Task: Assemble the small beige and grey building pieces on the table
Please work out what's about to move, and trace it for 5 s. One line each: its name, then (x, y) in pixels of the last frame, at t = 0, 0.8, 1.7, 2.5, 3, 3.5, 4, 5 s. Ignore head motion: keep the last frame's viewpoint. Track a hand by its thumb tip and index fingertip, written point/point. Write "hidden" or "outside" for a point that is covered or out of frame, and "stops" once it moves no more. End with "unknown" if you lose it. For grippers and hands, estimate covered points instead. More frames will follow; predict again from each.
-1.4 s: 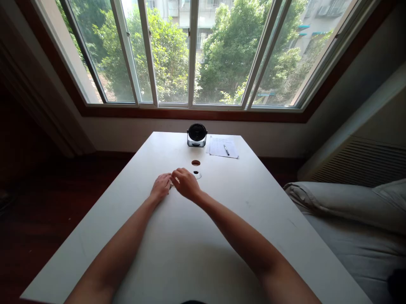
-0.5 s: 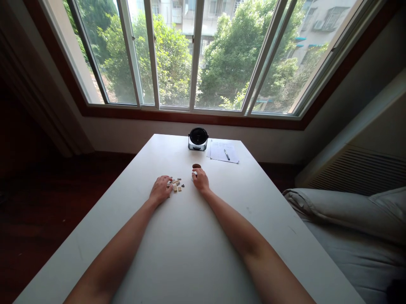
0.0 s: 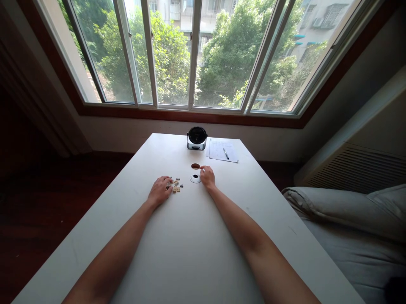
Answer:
pile of small beige and grey building pieces: (176, 186) (169, 188) (167, 189) (170, 182) (172, 177) (168, 178) stops
left hand: (172, 187)/(173, 182) (161, 183)/(167, 180) (163, 188)/(167, 182) (182, 189)/(181, 177) (176, 177)/(175, 175) (165, 171)/(164, 171) (159, 175)/(159, 173) (165, 177)/(164, 172)
right hand: (204, 171)/(200, 169) (176, 198)/(173, 192) (181, 191)/(179, 190) (186, 184)/(185, 185) stops

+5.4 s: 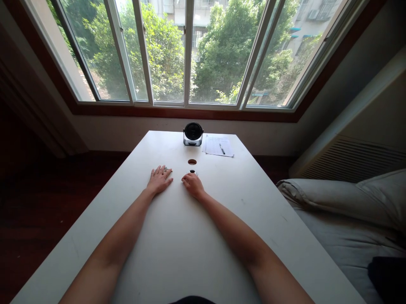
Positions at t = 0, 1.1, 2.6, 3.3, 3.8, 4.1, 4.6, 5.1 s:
left hand: (172, 179)/(171, 171) (169, 176)/(169, 169) (188, 191)/(187, 179) unknown
right hand: (184, 180)/(183, 182) (187, 185)/(185, 186) (196, 190)/(193, 188) (194, 199)/(195, 184) (195, 197)/(195, 184) (207, 179)/(204, 181) (203, 186)/(200, 184) (194, 195)/(194, 182)

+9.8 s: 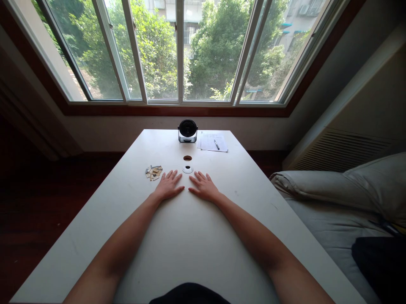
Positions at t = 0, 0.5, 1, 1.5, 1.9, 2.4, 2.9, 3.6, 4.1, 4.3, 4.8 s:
pile of small beige and grey building pieces: (154, 172) (154, 172) (154, 172) (154, 172) (154, 172) (154, 172) (154, 172) (154, 172) (154, 172) (157, 172) (165, 170)

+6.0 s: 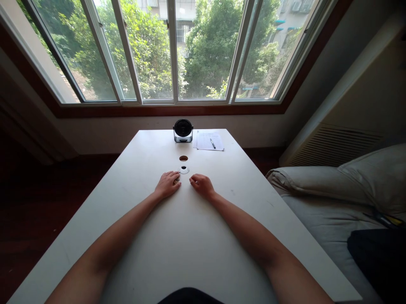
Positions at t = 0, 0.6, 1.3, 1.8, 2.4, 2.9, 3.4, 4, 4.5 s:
pile of small beige and grey building pieces: (176, 175) (183, 180) (181, 183) (179, 182) (177, 184) (177, 184) (177, 185) (180, 184) (181, 185)
left hand: (180, 183)/(182, 175) (184, 185)/(187, 174) (178, 179)/(180, 179) (170, 176)/(177, 175) (167, 177)/(172, 175) (167, 176)/(171, 175) (174, 183)/(177, 181) (178, 189)/(178, 186) (178, 180)/(181, 179)
right hand: (192, 180)/(192, 183) (193, 178)/(192, 178) (190, 181)/(188, 178) (188, 176)/(187, 176) (187, 181)/(184, 178) (186, 185)/(182, 181) stops

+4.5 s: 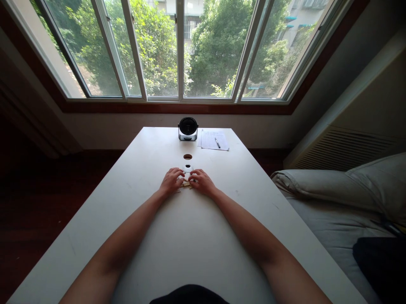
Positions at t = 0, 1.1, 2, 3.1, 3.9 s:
right hand: (191, 182)/(188, 181) (192, 179)/(190, 179) (193, 175)/(191, 173) stops

